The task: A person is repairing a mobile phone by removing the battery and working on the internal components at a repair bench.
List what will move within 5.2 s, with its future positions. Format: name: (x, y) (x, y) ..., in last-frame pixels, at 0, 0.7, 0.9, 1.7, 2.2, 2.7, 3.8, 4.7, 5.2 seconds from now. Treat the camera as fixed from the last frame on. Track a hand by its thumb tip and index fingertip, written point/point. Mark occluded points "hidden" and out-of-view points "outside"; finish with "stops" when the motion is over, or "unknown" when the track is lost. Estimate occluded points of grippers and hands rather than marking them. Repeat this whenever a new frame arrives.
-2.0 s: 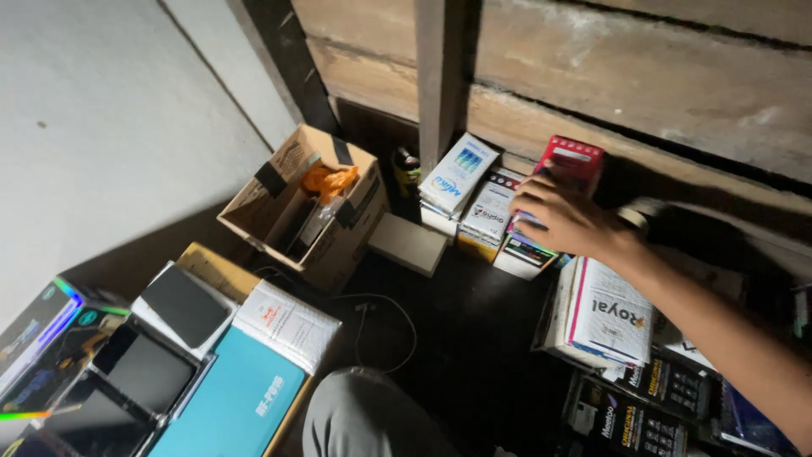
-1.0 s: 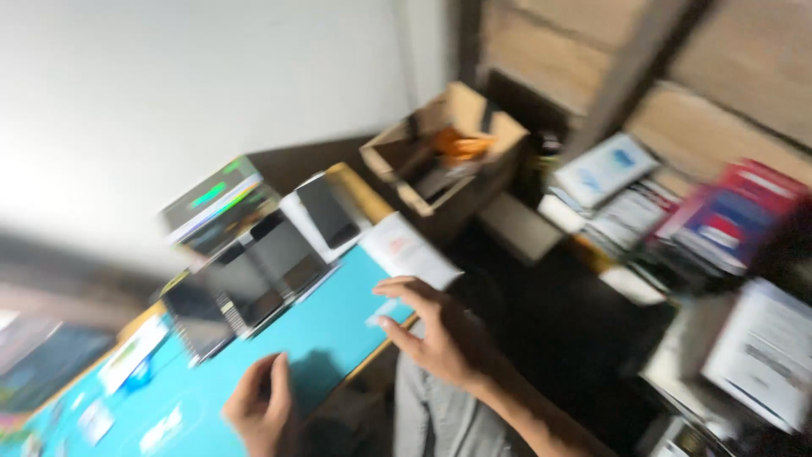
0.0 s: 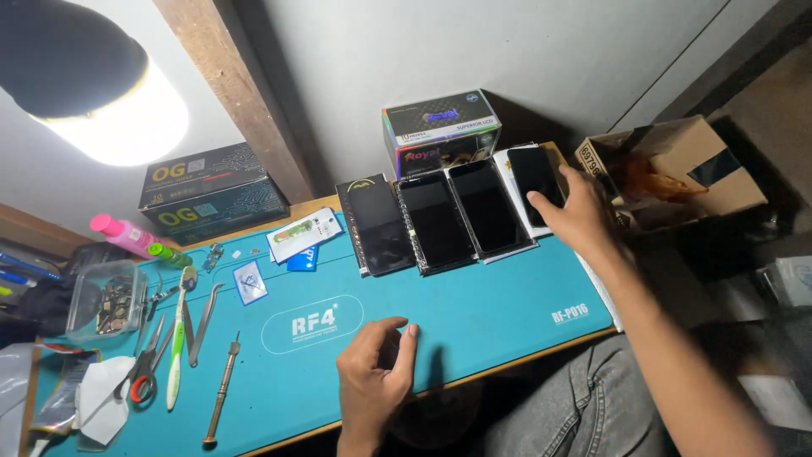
opened smartphone without back cover: (535, 183) (539, 176) (533, 177) (428, 328) (416, 337) (416, 345) (416, 365) (488, 357) (486, 356)
silver phone battery with yellow edges: hidden hidden hidden (429, 338) (420, 345) (421, 351) (407, 360) (362, 403) (364, 410)
left hand: (412, 331)/(409, 326) (422, 341)/(417, 334) (419, 344)/(414, 338) (399, 353)/(407, 359) (404, 358)/(401, 350) (403, 361)/(397, 354) (408, 375)/(410, 335) (356, 403)/(366, 370) (342, 412)/(363, 368)
right hand: (538, 192)/(560, 164) (531, 183)/(559, 158) (536, 179)/(552, 156) (443, 289)/(395, 301) (428, 316)/(415, 280) (428, 318)/(414, 287) (416, 358)/(399, 299) (474, 369)/(497, 293) (478, 353)/(502, 299)

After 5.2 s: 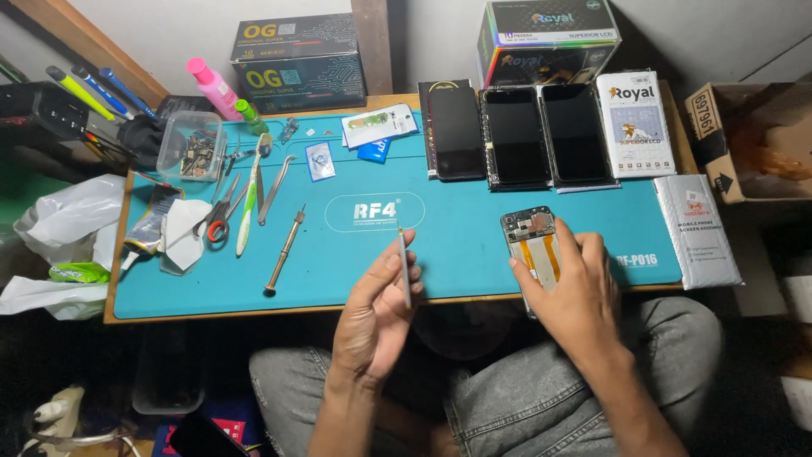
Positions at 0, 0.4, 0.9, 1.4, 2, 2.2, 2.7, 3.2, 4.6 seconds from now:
silver phone battery with yellow edges: (405, 268) (419, 268) (446, 286) (453, 291) (453, 294) (452, 291) (450, 293) (430, 273) (398, 237)
left hand: (388, 260)/(412, 234) (405, 256)/(403, 249) (443, 272)/(438, 266) (450, 278)/(447, 271) (454, 279)/(451, 271) (451, 278)/(449, 270) (444, 272)/(447, 273) (424, 257)/(429, 264) (238, 199)/(238, 194)
right hand: (517, 265)/(560, 223) (517, 264)/(560, 225) (467, 244)/(462, 233) (473, 253)/(471, 251) (473, 257)/(474, 257) (477, 255)/(472, 253) (464, 264)/(460, 263) (445, 272)/(439, 248) (397, 220)/(410, 200)

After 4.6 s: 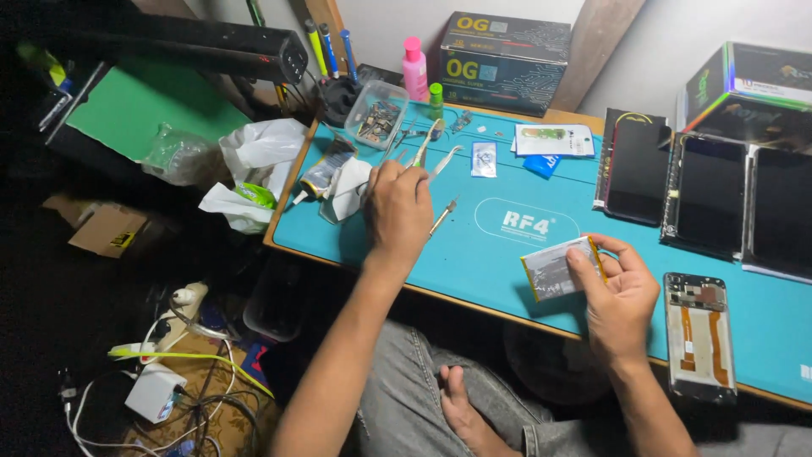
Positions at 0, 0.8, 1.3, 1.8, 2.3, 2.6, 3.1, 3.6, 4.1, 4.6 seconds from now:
silver phone battery with yellow edges: (562, 268) (586, 272) (615, 301) (697, 292) (721, 297) (706, 293) (647, 300) (567, 305) (561, 314) (557, 317)
thin flat metal blade tool: hidden (448, 153) (513, 276) hidden hidden hidden hidden (534, 315) (544, 300) (545, 304)
left hand: (421, 181)/(423, 176) (434, 168)/(433, 172) (518, 291)/(512, 274) (565, 342)/(576, 303) (601, 385)/(634, 356) (623, 388)/(644, 359) (615, 438)/(651, 411) (517, 329)/(524, 315) (524, 312)/(532, 301) (530, 314)/(534, 308)
right hand: (570, 251)/(587, 236) (599, 271)/(624, 270) (617, 308)/(631, 280) (715, 312)/(730, 284) (739, 316)/(756, 287) (718, 313)/(730, 286) (673, 312)/(680, 282) (566, 325)/(585, 287) (572, 299)/(581, 278) (567, 281)/(578, 284)

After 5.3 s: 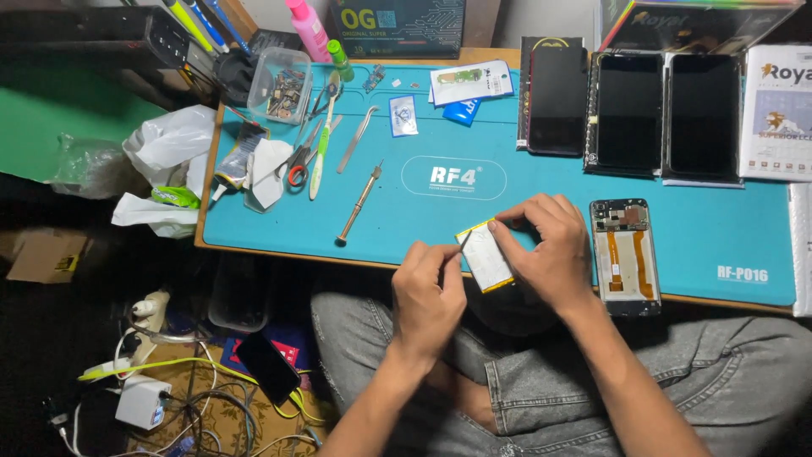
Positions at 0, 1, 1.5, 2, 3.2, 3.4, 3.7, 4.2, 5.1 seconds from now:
thin flat metal blade tool: (463, 242) (464, 244) (469, 245) (470, 241) (456, 252) (456, 256) (453, 251) (474, 268) (476, 288)
left hand: (457, 258)/(461, 253) (451, 254)/(455, 250) (456, 256)/(459, 252) (461, 255)/(464, 250) (445, 264)/(449, 261) (444, 266)/(448, 262) (447, 267)/(450, 263) (468, 286)/(472, 283) (472, 294)/(475, 291)
right hand: (494, 222)/(501, 221) (490, 258)/(496, 220) (485, 262)/(494, 221) (485, 263)/(494, 221) (494, 246)/(493, 220) (494, 245)/(493, 223) (497, 243)/(492, 225) stops

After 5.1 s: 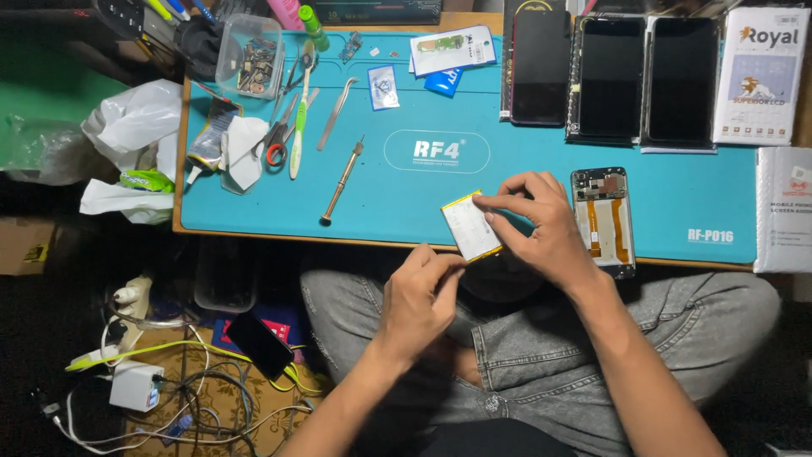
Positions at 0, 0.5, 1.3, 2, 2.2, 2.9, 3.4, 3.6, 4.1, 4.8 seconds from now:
silver phone battery with yellow edges: (472, 227) (477, 229) (473, 227) (477, 210) (477, 209) (478, 209) (476, 210) (475, 210) (470, 211) (466, 208)
thin flat metal blade tool: (464, 263) (448, 236) (445, 189) (439, 201) (439, 202) (443, 201) (444, 203) (443, 202) (443, 216) (466, 236)
left hand: (460, 269)/(464, 266) (437, 248)/(442, 244) (433, 204)/(437, 197) (427, 212)/(432, 204) (425, 212)/(433, 206) (430, 213)/(438, 210) (429, 209)/(437, 205) (428, 210)/(437, 207) (431, 226)/(436, 220) (451, 242)/(455, 236)
right hand: (488, 212)/(477, 199) (472, 232)/(482, 194) (494, 248)/(468, 209) (468, 235)/(482, 184) (471, 233)/(481, 185) (473, 232)/(482, 187) (472, 232)/(481, 187) (471, 231)/(481, 186) (470, 235)/(486, 193) (478, 239)/(487, 195)

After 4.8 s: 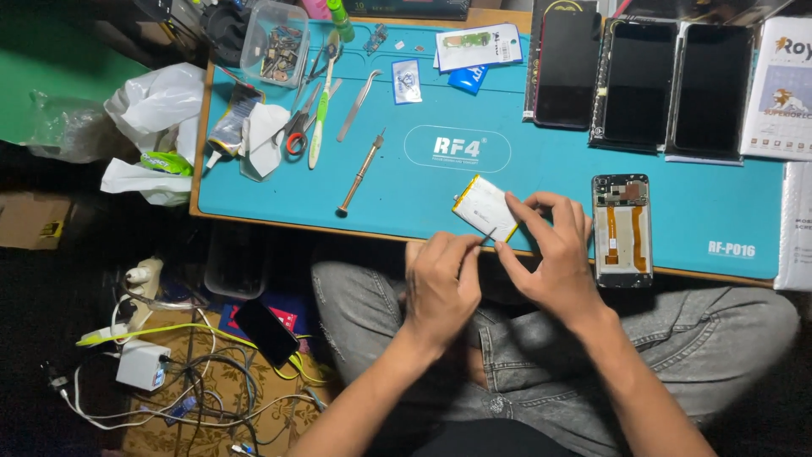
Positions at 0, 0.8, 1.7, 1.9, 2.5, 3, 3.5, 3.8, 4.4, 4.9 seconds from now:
silver phone battery with yellow edges: (487, 209) (489, 208) (489, 208) (490, 209) (487, 206) (508, 210) (501, 224) (520, 230) (483, 219) (482, 212)
thin flat metal blade tool: (486, 237) (489, 227) (469, 198) (477, 202) (407, 150) (344, 102) stops
left hand: (471, 243)/(476, 237) (483, 245)/(489, 239) (460, 210)/(464, 204) (464, 212)/(469, 207) (346, 93)/(343, 83) (516, 205)/(508, 193) (492, 211)/(500, 217) (474, 209)/(476, 212) (481, 214)/(472, 216) (549, 242)/(560, 218)
right hand: (497, 242)/(509, 198) (497, 242)/(508, 195) (495, 245)/(507, 195) (495, 246)/(508, 197) (500, 244)/(512, 196) (539, 229)/(530, 213) (536, 226)/(535, 215) (535, 221)/(525, 216) (560, 218)/(549, 229) (566, 213)/(529, 185)

